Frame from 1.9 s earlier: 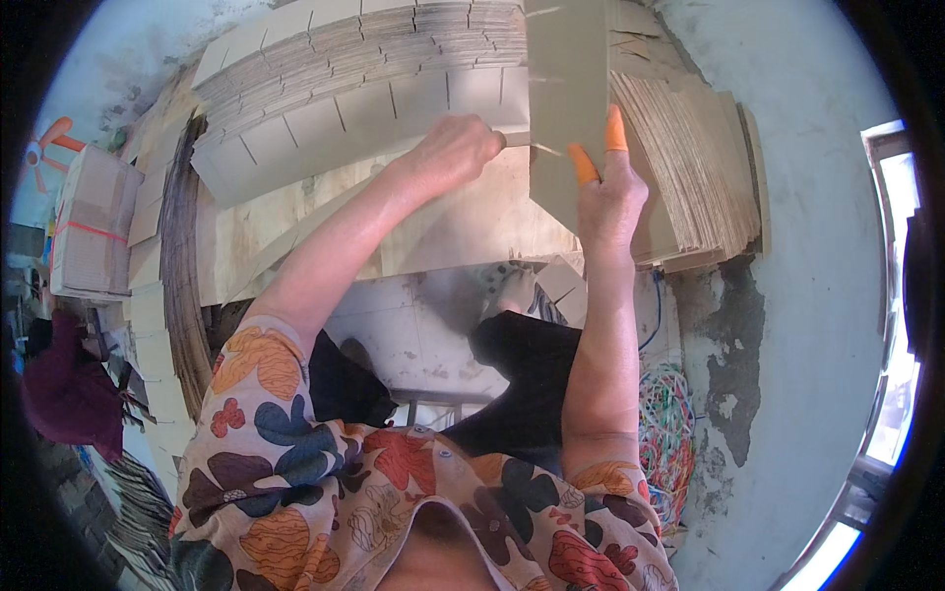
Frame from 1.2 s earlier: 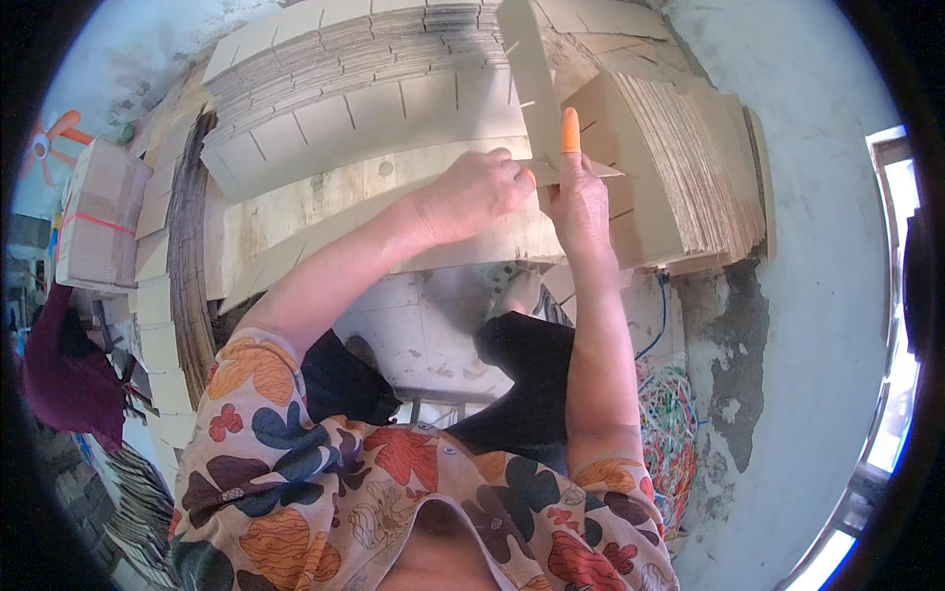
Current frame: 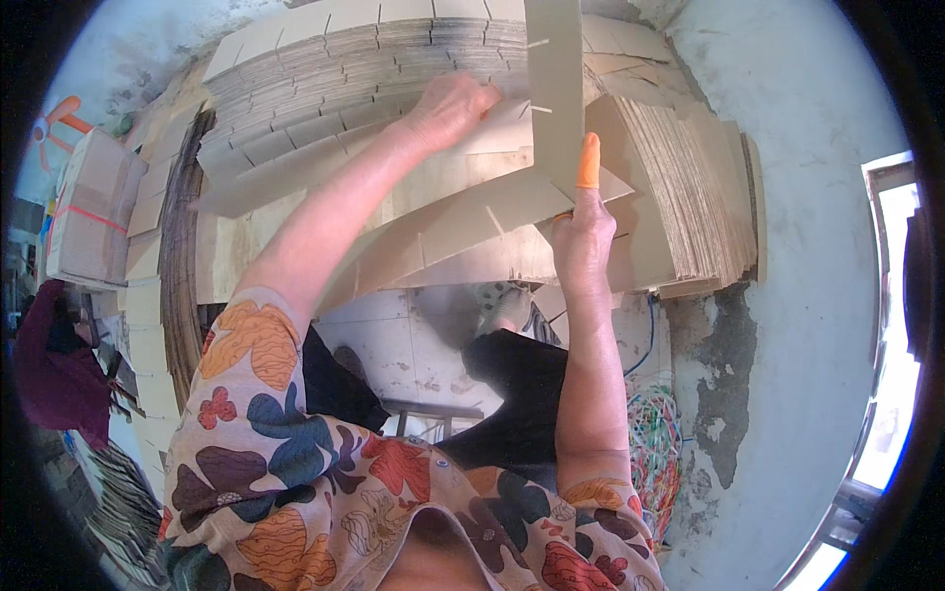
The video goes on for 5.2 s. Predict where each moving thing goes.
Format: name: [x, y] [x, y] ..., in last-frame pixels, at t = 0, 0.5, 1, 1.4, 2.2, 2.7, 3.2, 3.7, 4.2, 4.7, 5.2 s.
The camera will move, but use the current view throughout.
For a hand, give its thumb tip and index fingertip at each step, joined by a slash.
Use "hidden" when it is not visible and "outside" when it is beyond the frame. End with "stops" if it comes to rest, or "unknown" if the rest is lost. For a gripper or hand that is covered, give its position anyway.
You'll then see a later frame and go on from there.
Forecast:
short slotted cardboard strip: [555, 96] [553, 106] [543, 108] [535, 126] [545, 124] [543, 126] [554, 160] [523, 199] [514, 201] [525, 224] [525, 224]
long slotted cardboard strip: [443, 232] [446, 242] [442, 245] [431, 244] [440, 242] [436, 252] [430, 276] [394, 270] [370, 281] [384, 291] [384, 291]
long slotted cardboard strip: [369, 148] [378, 150] [387, 172] [389, 190] [430, 183] [422, 192] [409, 224] [376, 247] [342, 266] [337, 280] [337, 280]
long slotted cardboard strip: hidden [362, 124] [362, 124] [362, 124] [359, 125] [361, 132] [385, 157] [354, 198] [326, 225] [309, 248] [309, 248]
short slotted cardboard strip: hidden hidden hidden hidden hidden hidden [610, 182] [610, 182] [610, 182] [610, 182] [665, 124]
left hand: [478, 109]/[481, 104] [482, 117]/[480, 117] [483, 136]/[488, 136] [485, 156]/[488, 155] [459, 101]/[463, 80] [462, 92]/[469, 82] [485, 125]/[483, 118] [442, 162]/[431, 123] [367, 278]/[352, 261] [319, 182]/[313, 178] [376, 266]/[361, 228]
right hand: [571, 211]/[594, 140] [559, 217]/[589, 144] [553, 220]/[579, 149] [548, 221]/[553, 160] [557, 233]/[573, 164] [565, 237]/[572, 166] [589, 245]/[589, 190] [574, 240]/[561, 201] [560, 248]/[539, 204] [654, 236]/[678, 211] [684, 208]/[703, 191]

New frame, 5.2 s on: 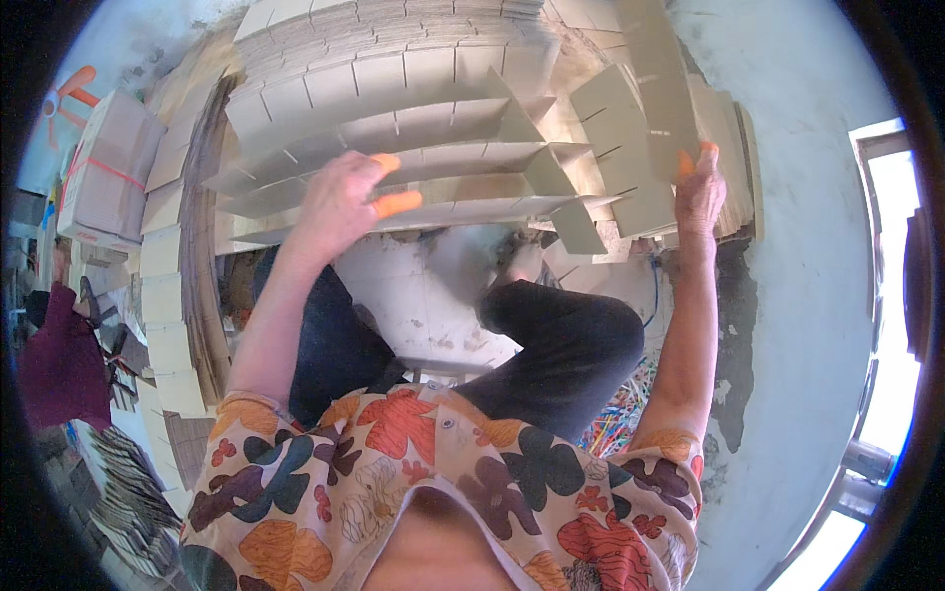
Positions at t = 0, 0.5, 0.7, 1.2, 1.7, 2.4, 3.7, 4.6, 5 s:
long slotted cardboard strip: [421, 216] [408, 214] [404, 216] [409, 212] [407, 216] [410, 202] [413, 206] [413, 206] [400, 210]
short slotted cardboard strip: [660, 81] [529, 130] [524, 128] [518, 130] [506, 134] [489, 140] [480, 160] stops
short slotted cardboard strip: [613, 145] [613, 145] [613, 145] [613, 145] [613, 145] [613, 145] [613, 145] [674, 65] [433, 134]
left hand: [406, 196]/[393, 162] [429, 206]/[419, 199] [431, 207]/[418, 200] [431, 205]/[421, 194] [431, 203]/[417, 195] [429, 187]/[420, 180] [384, 160]/[371, 141] [375, 201]/[356, 179] [399, 207]/[391, 196]
right hand: [681, 154]/[697, 139] [592, 200]/[604, 133] [586, 196]/[595, 128] [580, 191]/[577, 121] [565, 189]/[558, 126] [544, 202]/[532, 132] [651, 179]/[670, 159] [695, 135]/[708, 134] [520, 182]/[532, 128]

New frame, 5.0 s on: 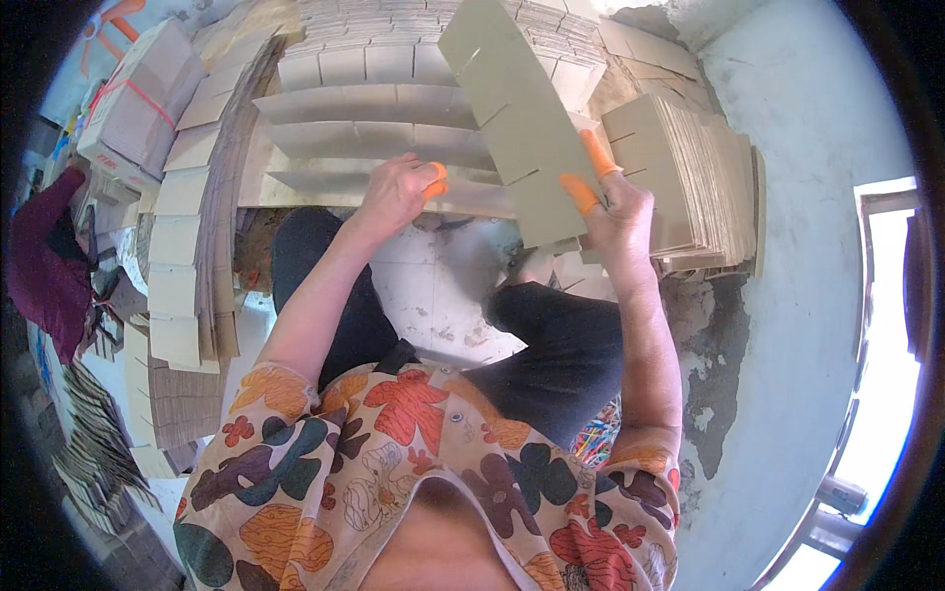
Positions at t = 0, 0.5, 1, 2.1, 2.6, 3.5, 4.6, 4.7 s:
short slotted cardboard strip: [520, 121] [509, 116] [481, 137] [487, 151] stops
short slotted cardboard strip: [647, 155] [647, 155] [647, 155] [649, 162] [589, 86] [433, 109] [432, 144] [432, 144]
left hand: [445, 188]/[439, 177] [451, 185]/[449, 173] [450, 182]/[447, 172] [423, 187]/[413, 150] [395, 185]/[390, 172] [406, 180]/[402, 173] [415, 180]/[415, 162] [413, 182]/[412, 160]
right hand: [571, 184]/[589, 139] [555, 176]/[569, 137] [515, 202]/[515, 179] [686, 198]/[694, 209] [622, 149]/[653, 115] [492, 162]/[498, 138] [526, 151]/[534, 143] [561, 152]/[570, 139]

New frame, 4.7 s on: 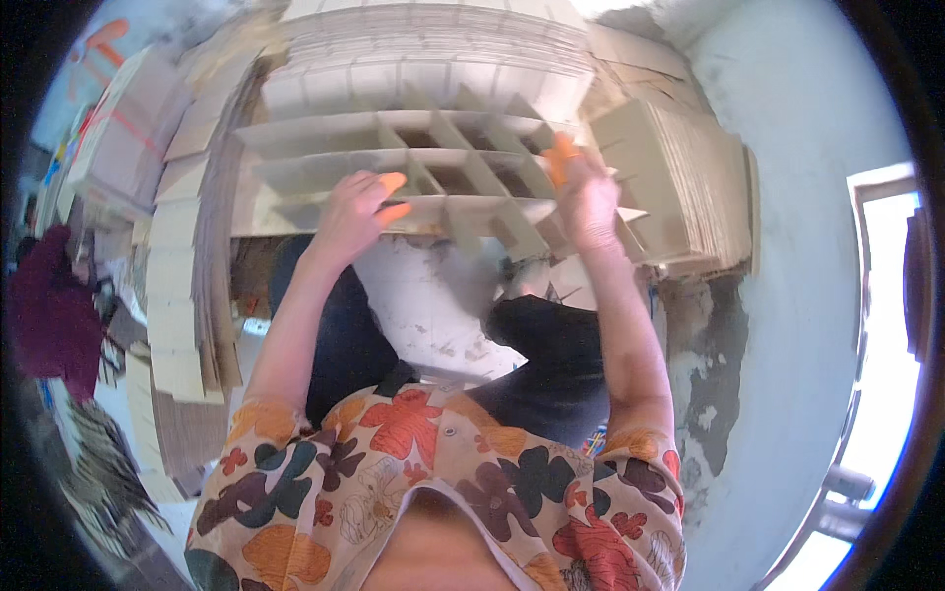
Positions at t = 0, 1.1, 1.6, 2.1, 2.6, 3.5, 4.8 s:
long slotted cardboard strip: [436, 213] [423, 215] [412, 215] [416, 210] [455, 205] [411, 211] [388, 213]
short slotted cardboard strip: [641, 170] [414, 135] [348, 150] [359, 169] stops
short slotted cardboard strip: hidden [639, 178] [639, 178] [639, 178] [639, 178] [470, 101] [300, 150]
left hand: [404, 206]/[403, 184] [346, 206]/[342, 193] [352, 203]/[349, 196] [354, 199]/[351, 189] [342, 202]/[341, 191] [301, 207]/[287, 182] [308, 202]/[303, 191]
right hand: [552, 168]/[561, 155] [496, 171]/[503, 111] [411, 176]/[401, 140] [405, 208]/[394, 168] [669, 218]/[689, 206] [527, 152]/[552, 82] [338, 175]/[335, 156]

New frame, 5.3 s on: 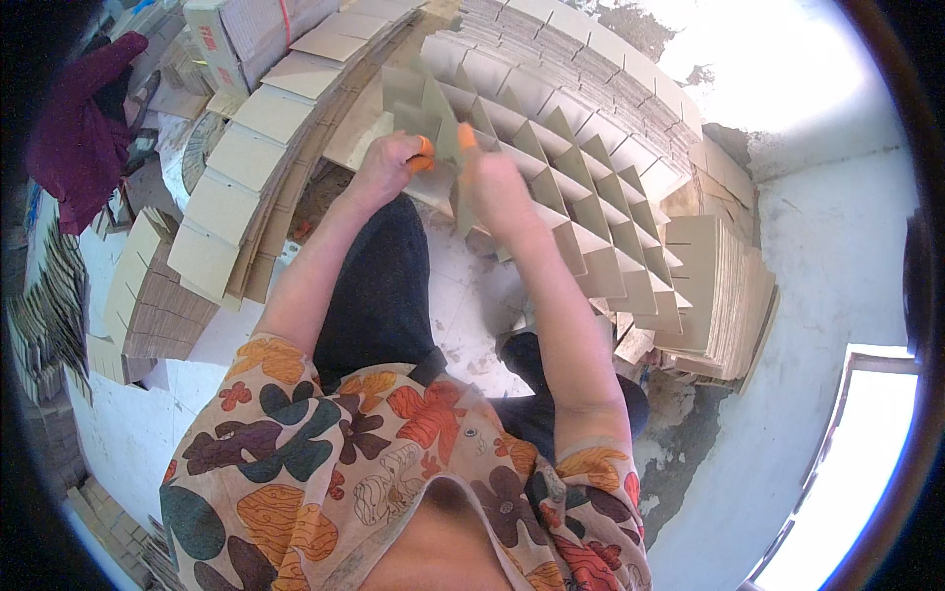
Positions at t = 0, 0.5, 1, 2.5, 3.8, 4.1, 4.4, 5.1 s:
short slotted cardboard strip: [650, 244] [650, 244] [640, 295] hidden hidden hidden hidden hidden
long slotted cardboard strip: [499, 214] [516, 213] [518, 189] hidden hidden hidden hidden hidden
long slotted cardboard strip: [514, 130] [514, 130] [504, 160] hidden hidden hidden hidden hidden
short slotted cardboard strip: [623, 233] [623, 233] [617, 264] hidden hidden hidden hidden hidden
short slotted cardboard strip: [447, 145] [447, 152] [451, 115] hidden hidden hidden hidden hidden
short slotted cardboard strip: [691, 278] [691, 278] [691, 278] [691, 278] [715, 212] [715, 211] [714, 212] [700, 211]
long slotted cardboard strip: hidden hidden [554, 121] [554, 121] [554, 121] [554, 121] [566, 127] [562, 173]
left hand: [427, 165]/[427, 154] [439, 184]/[452, 139] [475, 147]/[515, 116] [274, 141]/[275, 129] [602, 153]/[619, 129] [606, 137]/[617, 125] [618, 144]/[627, 133] [623, 194]/[625, 195]
right hand: [465, 180]/[466, 158] [570, 150]/[598, 136] [556, 230]/[581, 195] [701, 315]/[713, 307] [693, 259]/[726, 254] [692, 255]/[727, 249] [691, 253]/[727, 247] [679, 251]/[714, 239]

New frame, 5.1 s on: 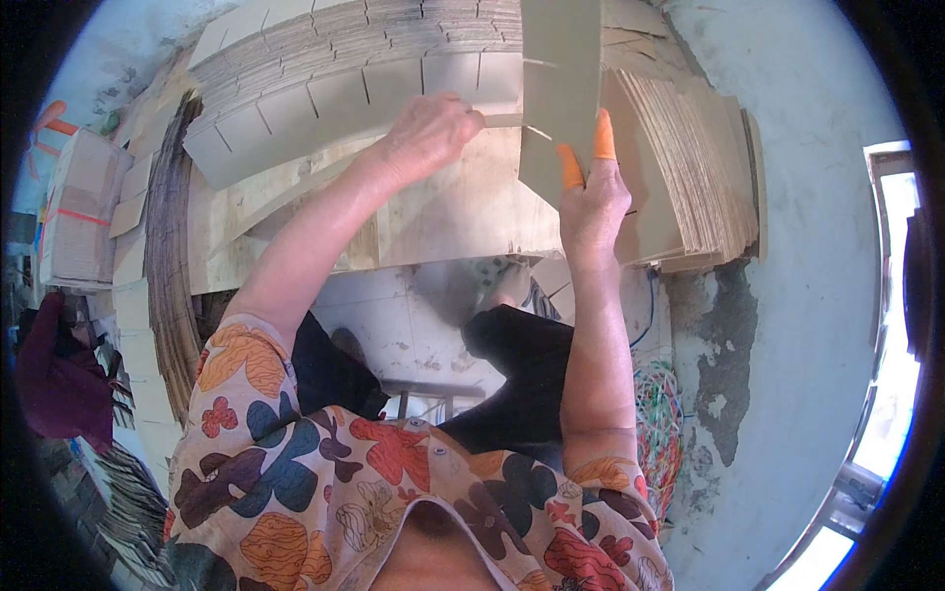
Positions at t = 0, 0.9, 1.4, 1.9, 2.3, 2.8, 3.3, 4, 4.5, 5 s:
short slotted cardboard strip: [561, 86] [532, 76] [525, 71] [522, 80] [536, 99] [533, 95] [523, 99] [527, 104] [527, 102] [523, 125]
long slotted cardboard strip: [362, 165] [422, 188] [426, 201] [427, 209] [431, 213] [433, 215] [428, 223] [430, 233] [427, 235] [423, 242]
long slotted cardboard strip: [351, 100] [351, 100] [352, 114] [367, 133] [408, 146] [422, 152] [415, 155] [413, 165] [410, 168] [409, 174]
long slotted cardboard strip: hidden hidden hidden [336, 96] [336, 96] [336, 96] [342, 96] [353, 103] [349, 115] [354, 126]
left hand: [458, 129]/[463, 128] [452, 89]/[442, 51] [440, 76]/[446, 67] [471, 92]/[470, 89] [478, 84]/[467, 66] [434, 68]/[438, 45] [453, 60]/[451, 48] [462, 58]/[458, 47] [462, 61]/[456, 51] [476, 77]/[461, 66]
right hand: [566, 155]/[603, 111] [555, 189]/[568, 124] [544, 185]/[564, 117] [543, 188]/[570, 122] [547, 204]/[574, 140] [542, 206]/[571, 140] [544, 208]/[559, 142] [548, 214]/[566, 146] [550, 218]/[565, 147] [555, 225]/[558, 154]

